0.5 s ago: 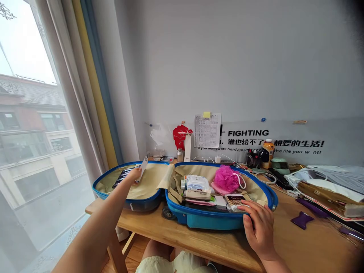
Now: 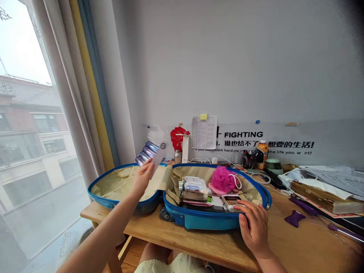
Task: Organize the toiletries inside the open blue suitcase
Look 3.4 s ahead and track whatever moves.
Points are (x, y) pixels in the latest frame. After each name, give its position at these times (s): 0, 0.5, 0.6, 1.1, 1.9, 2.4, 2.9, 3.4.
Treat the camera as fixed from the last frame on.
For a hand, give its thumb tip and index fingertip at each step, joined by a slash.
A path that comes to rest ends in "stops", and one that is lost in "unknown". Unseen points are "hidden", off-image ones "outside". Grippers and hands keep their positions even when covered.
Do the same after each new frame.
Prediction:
open blue suitcase: (176, 194) (176, 194) (176, 194) (176, 194) (175, 197) (200, 197) (215, 199) (214, 197)
toothbrush multipack: (149, 150) (195, 180) (195, 182) (193, 183) (193, 183) (193, 183) (224, 183) (216, 182)
left hand: (154, 163)/(157, 166) (194, 184)/(193, 189) (193, 192)/(194, 190) (189, 201)/(193, 187) (141, 206)/(145, 203) (173, 211)/(178, 209) (196, 215)/(200, 212) (173, 223)/(179, 212)
right hand: (241, 213)/(235, 208) (241, 214)/(235, 209) (241, 214)/(235, 208) (241, 214)/(234, 207) (234, 220)/(240, 216) (286, 221)/(285, 216) (228, 185)/(233, 183) (222, 182)/(224, 182)

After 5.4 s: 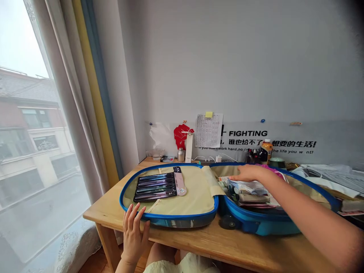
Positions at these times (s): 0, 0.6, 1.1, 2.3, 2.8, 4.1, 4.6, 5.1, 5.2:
white wet wipes pack: hidden (237, 167) (147, 195) (147, 202) stops
pink bath loofah: (277, 174) (277, 174) (277, 174) (263, 179) (207, 151) (139, 180) stops
round pink sponge pad: hidden hidden hidden hidden hidden (262, 187) (257, 186) (242, 158) (204, 156)

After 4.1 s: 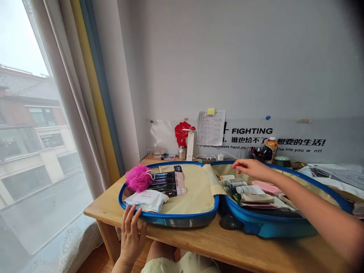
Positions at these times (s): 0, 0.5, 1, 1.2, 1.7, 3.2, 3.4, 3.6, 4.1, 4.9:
round pink sponge pad: (266, 187) (261, 185) (246, 156) (205, 154) hidden (162, 187) stops
box of cotton swabs: (295, 202) (295, 202) (295, 202) (295, 202) (295, 202) (262, 167) (202, 160) (165, 172) (158, 174) (160, 174)
right hand: (236, 167)/(232, 170) (260, 188)/(263, 186) (249, 158)/(252, 162) (212, 160)/(213, 160) unknown

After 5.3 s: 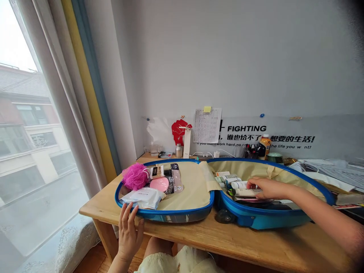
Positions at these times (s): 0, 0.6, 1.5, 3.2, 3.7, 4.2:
flat beige case: (249, 193) (247, 193) (248, 191) (176, 192) stops
small white bottle: (240, 185) (240, 185) (240, 185) (240, 185) (240, 185) (212, 164)
right hand: (261, 194)/(249, 191) (248, 197)/(250, 202) (255, 195)/(247, 192) unknown

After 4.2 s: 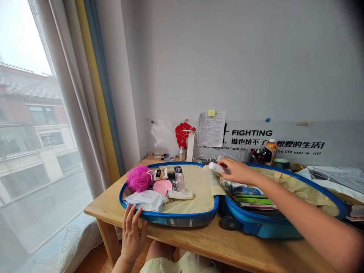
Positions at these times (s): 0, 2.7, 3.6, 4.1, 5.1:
small white bottle: (217, 168) (179, 188) stops
right hand: (223, 175)/(218, 168) (199, 177)/(198, 177) (192, 178)/(193, 179) (242, 193)/(239, 191) (229, 195)/(232, 193)

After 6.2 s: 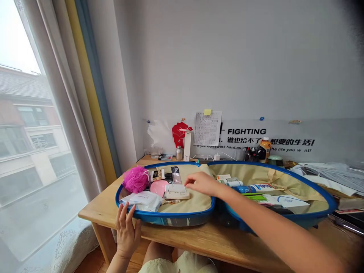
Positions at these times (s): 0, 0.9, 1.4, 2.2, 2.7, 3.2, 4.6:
slim green sachet: (255, 196) (238, 197) (219, 159) (161, 190) (164, 194) stops
slim green sachet: (258, 199) (258, 199) (258, 199) (258, 199) (258, 199) (240, 198) (162, 194)
right hand: (188, 185)/(185, 187) (235, 191)/(234, 192) (222, 156)/(223, 156) (170, 192)/(170, 190) (218, 176)/(219, 176) (235, 197)/(231, 195) (174, 189)/(171, 190)

